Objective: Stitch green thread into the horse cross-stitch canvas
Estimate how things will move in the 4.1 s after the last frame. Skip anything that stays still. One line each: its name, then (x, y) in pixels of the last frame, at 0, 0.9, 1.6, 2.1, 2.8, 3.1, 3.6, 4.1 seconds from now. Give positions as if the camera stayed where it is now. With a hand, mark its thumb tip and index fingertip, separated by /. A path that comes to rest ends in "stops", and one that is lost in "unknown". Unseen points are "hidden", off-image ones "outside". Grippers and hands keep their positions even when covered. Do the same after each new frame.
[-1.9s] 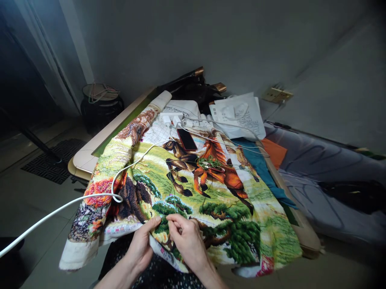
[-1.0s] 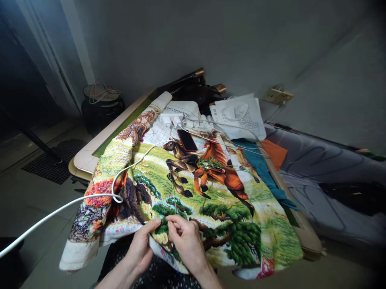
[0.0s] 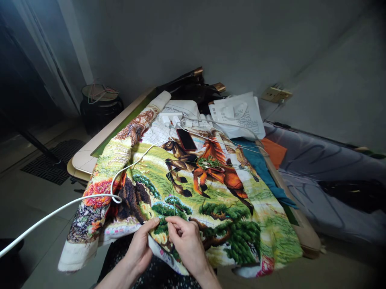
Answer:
right hand: (170, 222)/(162, 220) (170, 221)/(163, 223) (168, 223)/(165, 227) (167, 226)/(163, 228) (171, 222)/(169, 230) (171, 223)/(166, 229) (170, 221)/(168, 230) (171, 220)/(166, 227)

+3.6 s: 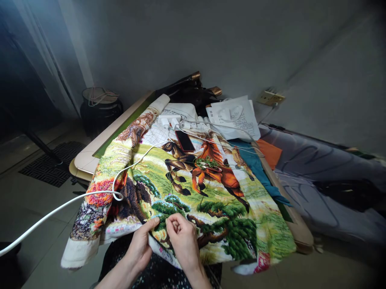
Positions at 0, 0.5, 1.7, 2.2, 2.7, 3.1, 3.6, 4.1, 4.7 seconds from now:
right hand: (170, 218)/(168, 228) (171, 217)/(166, 224) (171, 217)/(166, 228) (171, 218)/(163, 221) (169, 219)/(163, 224) (164, 222)/(161, 224) (163, 222)/(161, 228) (169, 217)/(163, 223) (170, 219)/(163, 223)

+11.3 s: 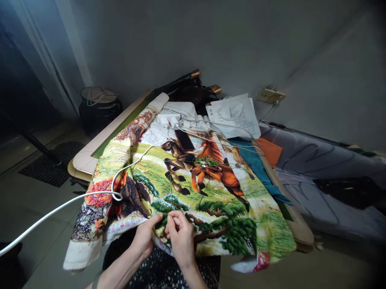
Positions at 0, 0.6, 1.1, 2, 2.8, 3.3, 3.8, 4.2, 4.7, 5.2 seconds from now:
right hand: (170, 215)/(167, 219) (166, 219)/(161, 222) (166, 219)/(162, 222) (171, 214)/(162, 217) (169, 213)/(164, 218) (170, 214)/(163, 218) (168, 213)/(164, 219) (172, 215)/(162, 215) (196, 224)/(185, 230) unknown

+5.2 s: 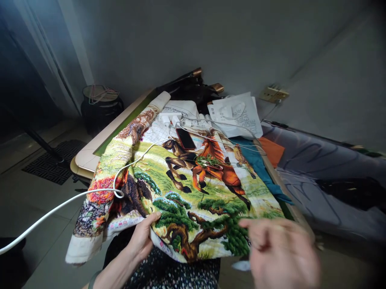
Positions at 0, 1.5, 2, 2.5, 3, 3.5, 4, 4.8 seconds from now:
needle with green thread: hidden (166, 211) (164, 211) (156, 210) (161, 212) (166, 214) (165, 213) (165, 211)

